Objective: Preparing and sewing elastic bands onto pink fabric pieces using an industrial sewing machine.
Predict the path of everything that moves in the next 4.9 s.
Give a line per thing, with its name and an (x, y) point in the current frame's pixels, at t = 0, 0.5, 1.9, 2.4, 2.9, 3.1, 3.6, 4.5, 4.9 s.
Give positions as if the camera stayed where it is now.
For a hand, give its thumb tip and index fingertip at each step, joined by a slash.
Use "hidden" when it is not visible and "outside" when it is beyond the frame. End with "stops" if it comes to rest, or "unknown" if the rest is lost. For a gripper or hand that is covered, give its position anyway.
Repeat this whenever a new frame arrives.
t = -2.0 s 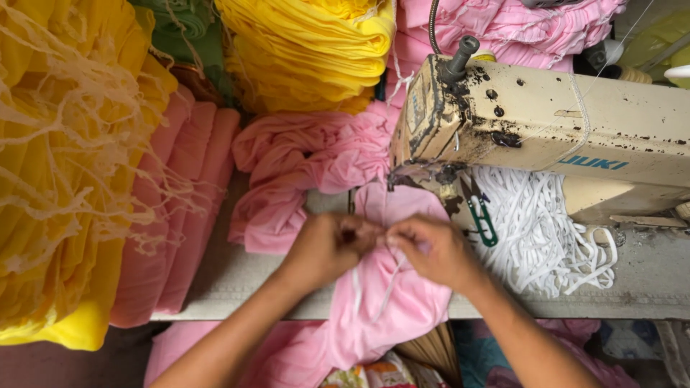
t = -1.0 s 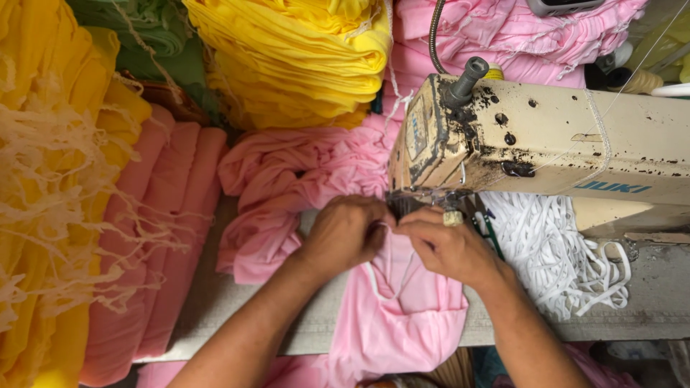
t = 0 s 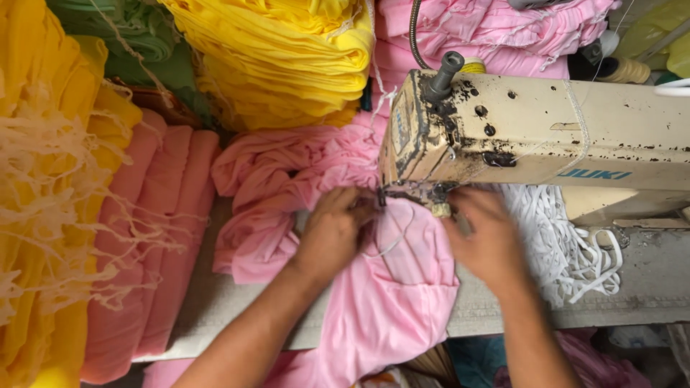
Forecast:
pink fabric piece: (390, 286) (398, 299) (351, 284) (338, 278) (322, 292) (315, 292) (298, 286) (302, 273) (317, 235)
white elastic band: (392, 244) hidden (380, 237) (369, 239) (385, 263) (391, 273) hidden hidden hidden
left hand: (376, 225)/(380, 214) (417, 243)/(399, 198) (375, 232)/(392, 218) (279, 324)/(293, 305) (383, 287)/(372, 279) outside/(384, 351) (384, 318)/(363, 304) (344, 225)/(356, 219) (378, 311)/(373, 289)
right hand: (449, 219)/(445, 206) (617, 239)/(611, 228) (438, 215)/(440, 205) (393, 304)/(395, 299) (394, 349)/(398, 361) (407, 329)/(407, 303) (389, 355)/(384, 349) (387, 243)/(378, 242) (381, 302)/(391, 291)

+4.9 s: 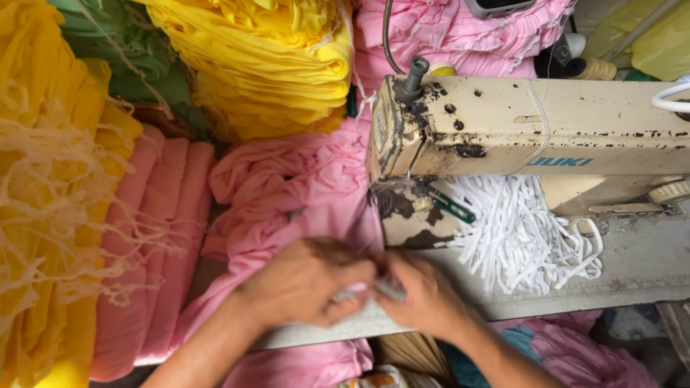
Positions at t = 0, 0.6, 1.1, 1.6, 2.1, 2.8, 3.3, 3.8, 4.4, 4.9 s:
pink fabric piece: (313, 232) (307, 284) (290, 277) (278, 259) (302, 266) (311, 275) (292, 269) (279, 247) (308, 272) (300, 271)
white elastic band: hidden (379, 273) (365, 313) (366, 261) (357, 215) (383, 273) (367, 322) (364, 256) (374, 267) hidden
left hand: (370, 295)/(365, 276) (380, 373)/(394, 335) (370, 283)/(375, 266) (362, 237)/(371, 220) (338, 265)/(345, 243) (387, 366)/(386, 333) (367, 286)/(381, 267) (351, 244)/(366, 219) (377, 370)/(371, 362) (390, 320)/(377, 311)
right hand: (375, 293)/(384, 282) (394, 325)/(394, 289) (386, 329)/(375, 327) (385, 267)/(373, 266) (369, 260)/(361, 238) (399, 314)/(396, 287) (382, 336)/(376, 330) (382, 262)/(374, 261) (387, 348)/(381, 338) (387, 351)/(383, 346)

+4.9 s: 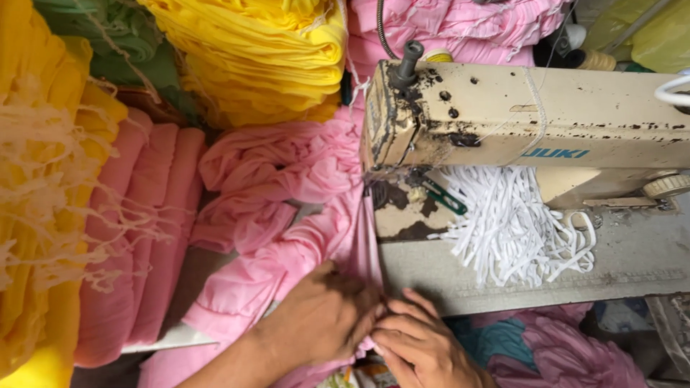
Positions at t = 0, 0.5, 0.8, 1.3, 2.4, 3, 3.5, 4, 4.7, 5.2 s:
pink fabric piece: (291, 259) (289, 259) (283, 254) (266, 225) (284, 214) (312, 196) (276, 208) stops
pink fabric piece: hidden hidden hidden hidden hidden hidden (243, 375) (248, 377) outside (354, 315)
left hand: (381, 307)/(368, 299) (362, 272)/(385, 249) (359, 273)/(373, 248) (335, 233)/(356, 215) (353, 228)/(374, 216) (300, 233)/(319, 220) (353, 361)/(346, 352) (334, 374)/(335, 363) outside (355, 259)/(363, 245)
right hand: (378, 339)/(374, 334) (376, 343)/(367, 337) (378, 328)/(369, 324) (372, 246)/(368, 245) (375, 273)/(370, 271) (366, 336)/(354, 279) unknown

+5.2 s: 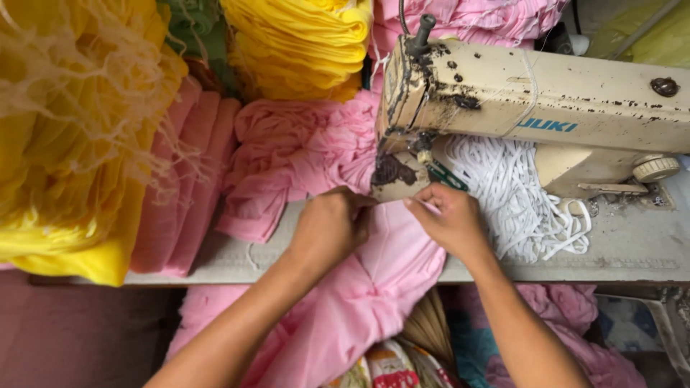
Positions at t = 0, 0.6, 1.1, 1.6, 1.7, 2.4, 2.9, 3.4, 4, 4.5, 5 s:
pink fabric piece: (361, 280) (378, 244) (374, 244) (372, 243) (372, 243) (372, 243) (372, 243) (372, 243) (372, 243) (380, 239) (380, 236)
white elastic band: hidden hidden hidden (354, 259) (344, 254) (363, 263) (359, 275) (379, 247) (383, 243) (381, 229) (379, 218)
left hand: (367, 213)/(374, 203) (355, 145)/(357, 136) (358, 179)/(362, 163) (280, 276)/(294, 277) (249, 272)/(259, 265) (284, 237)/(289, 237) (358, 251)/(367, 228) (374, 216)/(378, 204) (375, 181)/(372, 180) (371, 185)/(376, 177) (363, 180)/(373, 174)
right hand: (409, 202)/(412, 201) (428, 162)/(435, 161) (434, 181)/(429, 173) (420, 254)/(415, 248) (439, 252)/(435, 244) (451, 233)/(447, 227) (359, 258)/(367, 250) (382, 213)/(379, 205) (386, 191)/(387, 185) (393, 187)/(383, 186) (401, 183)/(383, 180)

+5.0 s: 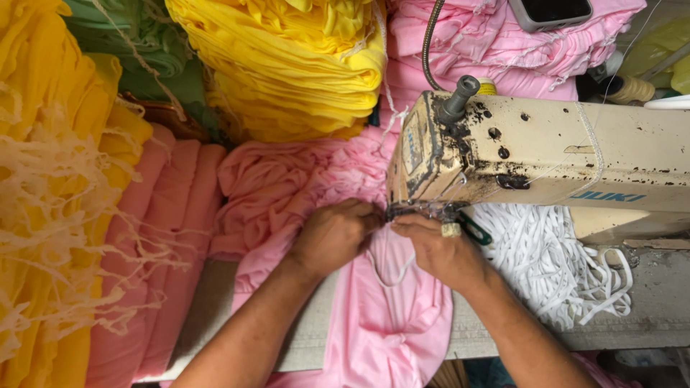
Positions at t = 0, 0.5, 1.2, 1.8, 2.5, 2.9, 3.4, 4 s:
pink fabric piece: (296, 221) (296, 221) (296, 221) (296, 221) (296, 221) (325, 198) (330, 190) (308, 222)
pink fabric piece: (390, 302) (385, 312) (397, 321) (351, 298) (352, 293) (352, 293) (352, 293) (341, 313)
white elastic band: (390, 283) (394, 275) (387, 251) (381, 232) (376, 236) (376, 236) (376, 236) hidden
green thread snips: (474, 230) (474, 230) (474, 230) (472, 224) (469, 218) (473, 224) (479, 232) (485, 241)
crumpled bunch of pink fabric: (282, 180) (282, 180) (282, 180) (282, 180) (282, 180) (277, 186) (279, 181) (306, 208)
left hand: (369, 235)/(380, 227) (379, 236)/(383, 230) (417, 259)/(402, 215) (373, 241)/(381, 228) (349, 224)/(368, 199) (371, 218)/(384, 192) (376, 209)/(384, 180) (304, 282)/(277, 234)
right hand: (414, 237)/(393, 233) (424, 238)/(410, 230) (645, 247)/(619, 239) (459, 217)/(455, 212) (454, 232)/(469, 212) (423, 243)/(427, 222) (432, 225)/(440, 221) (397, 380)/(391, 334)

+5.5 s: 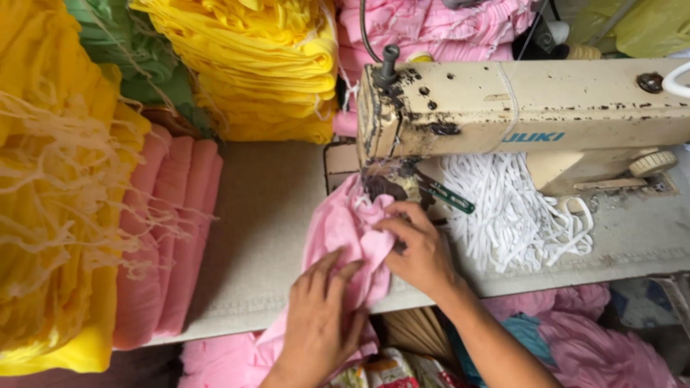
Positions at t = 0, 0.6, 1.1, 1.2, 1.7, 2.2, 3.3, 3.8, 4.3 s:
pink fabric piece: (343, 253) (286, 249) (295, 258) (296, 259) (282, 256) (287, 233) (298, 269) (282, 259) (282, 227)
white elastic band: (361, 202) (366, 223) (369, 238) (352, 242) (364, 288) (354, 219) (377, 259) (364, 298) (362, 240)
left hand: (360, 303)/(353, 265) (373, 215)/(355, 212) (367, 336)/(385, 313) (372, 346)/(385, 318) (358, 252)/(375, 235) (333, 198)/(346, 185) (377, 346)/(387, 320) (360, 263)/(367, 247) (347, 222)/(360, 204)
right hand: (389, 247)/(378, 221) (355, 312)/(355, 307) (385, 301)/(379, 269) (384, 302)/(373, 286) (379, 296)/(370, 295) (375, 226)/(366, 225) (384, 299)/(386, 256) (380, 305)/(370, 303) (379, 243)/(368, 244)

